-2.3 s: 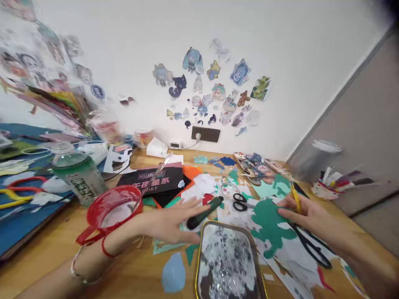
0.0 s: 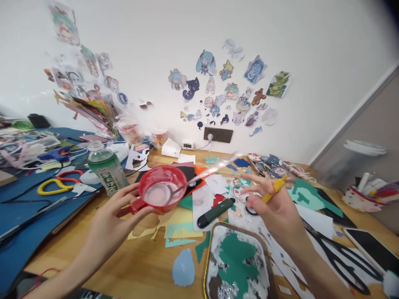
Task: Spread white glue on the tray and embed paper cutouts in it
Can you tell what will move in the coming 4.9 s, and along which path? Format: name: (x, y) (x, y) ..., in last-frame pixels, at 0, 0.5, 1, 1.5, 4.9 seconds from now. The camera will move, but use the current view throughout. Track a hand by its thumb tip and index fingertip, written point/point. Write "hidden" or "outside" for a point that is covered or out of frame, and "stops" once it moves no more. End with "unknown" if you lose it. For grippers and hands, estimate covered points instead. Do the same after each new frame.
red plastic cup: (162, 188) (242, 208) (250, 214) (244, 207) (212, 194)
long metal spoon: (201, 176) (304, 210) (303, 222) (301, 215) (303, 272)
yellow craft tool: (274, 189) outside outside outside hidden
left hand: (151, 208)/(148, 204) (224, 225)/(217, 226) (229, 226)/(223, 224) (230, 224)/(223, 221) (203, 210)/(195, 207)
right hand: (249, 193)/(263, 195) (370, 197)/(373, 233) unknown

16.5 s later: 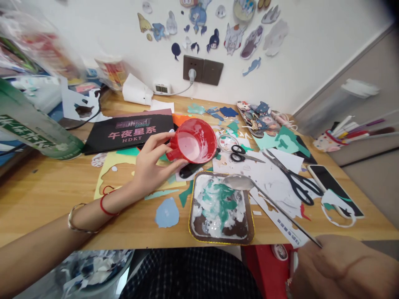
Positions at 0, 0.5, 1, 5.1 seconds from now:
red plastic cup: (195, 142) (200, 146) (204, 151) (199, 143)
left hand: (185, 159)/(175, 157) (187, 165)/(178, 162) (187, 173)/(182, 169) (185, 164)/(177, 162)

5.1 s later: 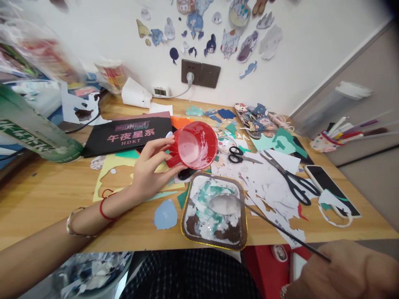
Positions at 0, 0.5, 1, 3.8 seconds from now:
long metal spoon: hidden hidden (282, 196) (287, 206)

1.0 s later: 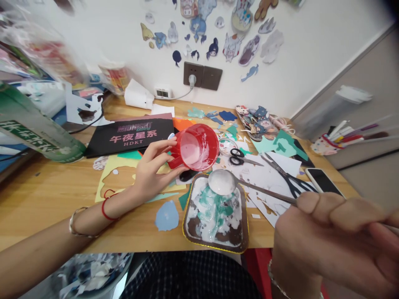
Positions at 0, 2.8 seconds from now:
long metal spoon: (284, 199) (289, 208)
right hand: (347, 229)/(384, 235) (361, 223)/(355, 244)

